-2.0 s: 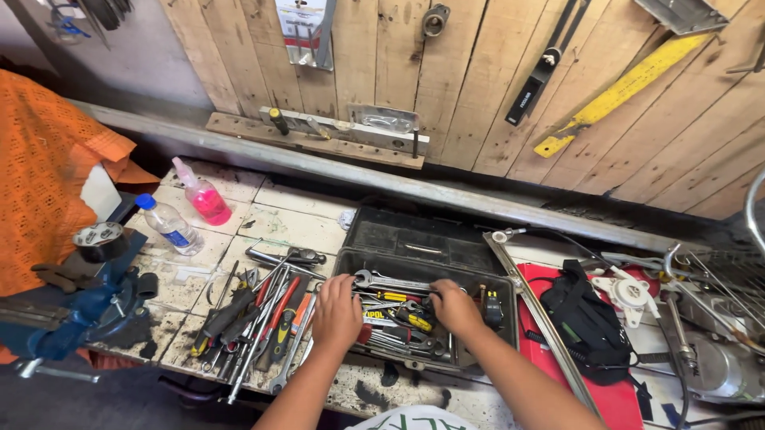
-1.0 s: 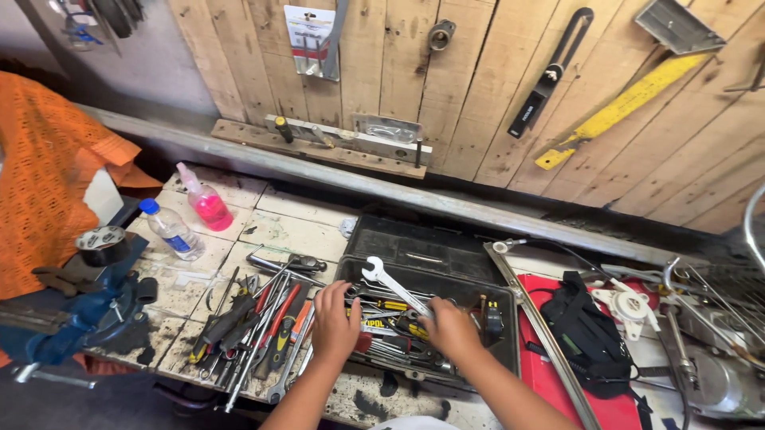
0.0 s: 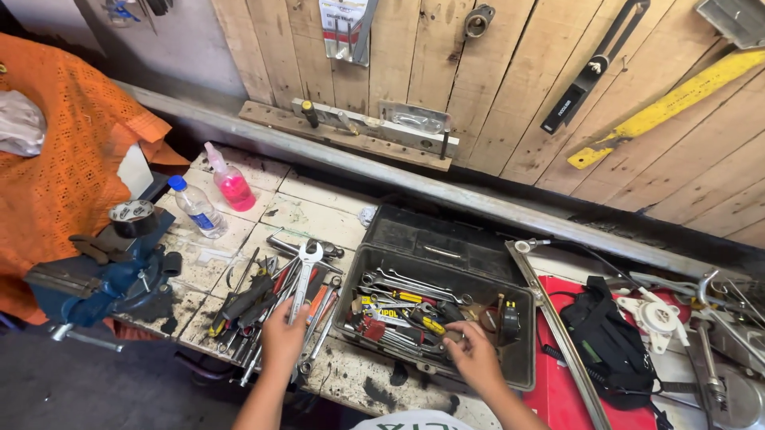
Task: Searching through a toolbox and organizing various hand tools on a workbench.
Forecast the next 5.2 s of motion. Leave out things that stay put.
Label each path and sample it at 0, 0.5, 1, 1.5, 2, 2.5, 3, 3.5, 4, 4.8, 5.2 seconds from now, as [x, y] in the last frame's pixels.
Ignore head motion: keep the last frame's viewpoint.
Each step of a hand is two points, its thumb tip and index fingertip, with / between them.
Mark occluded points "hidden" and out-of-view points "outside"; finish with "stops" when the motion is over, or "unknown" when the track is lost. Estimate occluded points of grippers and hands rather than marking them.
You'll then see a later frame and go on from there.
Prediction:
large silver open-end wrench: [299, 299] [317, 306] [324, 302] hidden hidden hidden hidden hidden hidden hidden hidden
silver double ring spanner: [428, 287] [428, 287] [428, 287] [423, 285] [416, 286] [432, 289] [431, 302] [397, 303] [311, 285] [303, 303] hidden
left hand: [308, 307]/[293, 297] [315, 317]/[313, 297] [317, 329]/[320, 304] [314, 325]/[323, 305] [357, 291]/[357, 274] [374, 299]/[374, 284] [431, 323]/[437, 313] [406, 309]/[417, 313] [312, 293]/[325, 288] [303, 324]/[300, 301] [300, 331]/[295, 302]
right hand: [446, 341]/[443, 331] [445, 343]/[443, 332] [440, 343]/[438, 332] [439, 304]/[440, 288] [440, 298]/[440, 301] [458, 308]/[456, 305] [438, 335]/[432, 327] [439, 342]/[433, 329] [460, 337]/[457, 324] [459, 339]/[455, 330] [458, 339]/[454, 331]

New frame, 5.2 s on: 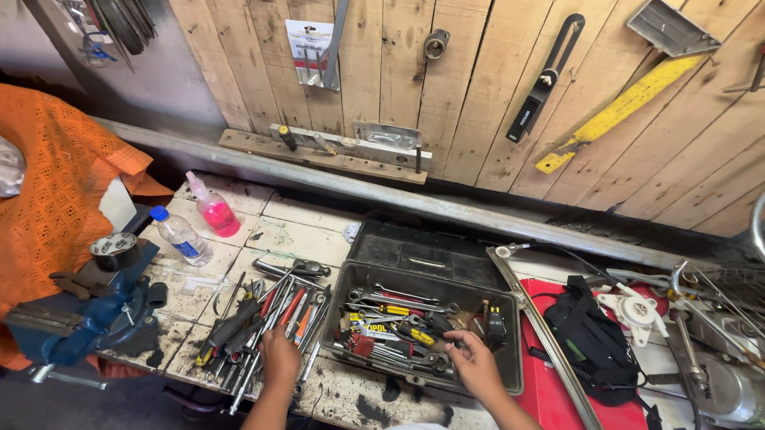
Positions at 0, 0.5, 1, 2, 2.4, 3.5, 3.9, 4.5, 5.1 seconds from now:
left hand: [289, 351]/[284, 323] [283, 342]/[285, 329] [346, 291]/[340, 283] [395, 324]/[394, 306] [384, 317]/[388, 312] [308, 308]/[310, 300] [277, 302]/[277, 296] [280, 330]/[280, 325] [284, 335]/[280, 327]
right hand: [446, 346]/[442, 339] [445, 347]/[440, 339] [420, 322]/[417, 318] [418, 315]/[416, 314] [413, 330]/[410, 314] [385, 395]/[413, 395] [245, 420]/[295, 415] [426, 320]/[431, 305] [441, 336]/[445, 321]

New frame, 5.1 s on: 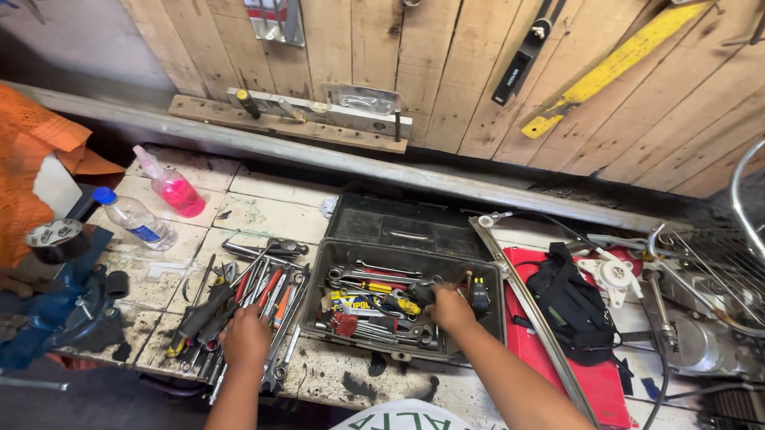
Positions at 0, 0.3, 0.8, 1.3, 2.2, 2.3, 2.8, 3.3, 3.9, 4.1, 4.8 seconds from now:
black-handled screwdriver: [423, 295] [413, 290] [399, 308] [294, 313] [270, 331] stops
yellow and black screwdriver: [405, 306] [405, 306] [405, 306] [405, 306] [405, 306] [405, 306] [405, 306] [406, 308] [408, 313] [406, 307] [324, 307]
left hand: [267, 318]/[261, 309] [279, 310]/[263, 301] [384, 323]/[387, 313] [301, 306]/[301, 298] [282, 333]/[263, 324] [283, 335]/[264, 324] [286, 341]/[264, 317] [287, 309]/[271, 293] [337, 307]/[326, 282] [357, 311]/[353, 296] [333, 295]/[338, 296]
right hand: [427, 309]/[431, 294] [414, 304]/[413, 285] [401, 320]/[377, 309] [412, 329]/[418, 286] [417, 332]/[419, 300] [416, 333]/[419, 301] [414, 332]/[416, 309] [401, 313]/[407, 297] [410, 312]/[411, 313] [412, 314]/[408, 315] [411, 317]/[405, 307]

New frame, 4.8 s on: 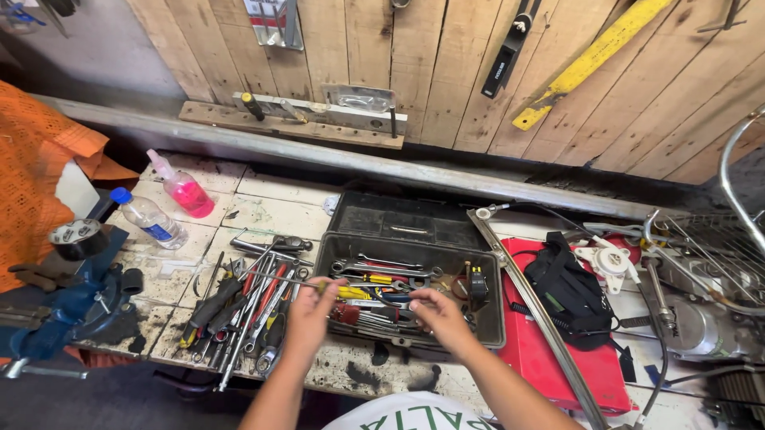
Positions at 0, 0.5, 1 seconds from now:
yellow and black screwdriver: [325, 288] [260, 304] hidden
left hand: [336, 284]/[341, 286] [268, 285]/[261, 286] [270, 305]/[249, 304]
right hand: [412, 307]/[407, 298] [415, 319]/[411, 313] [419, 322]/[415, 314]

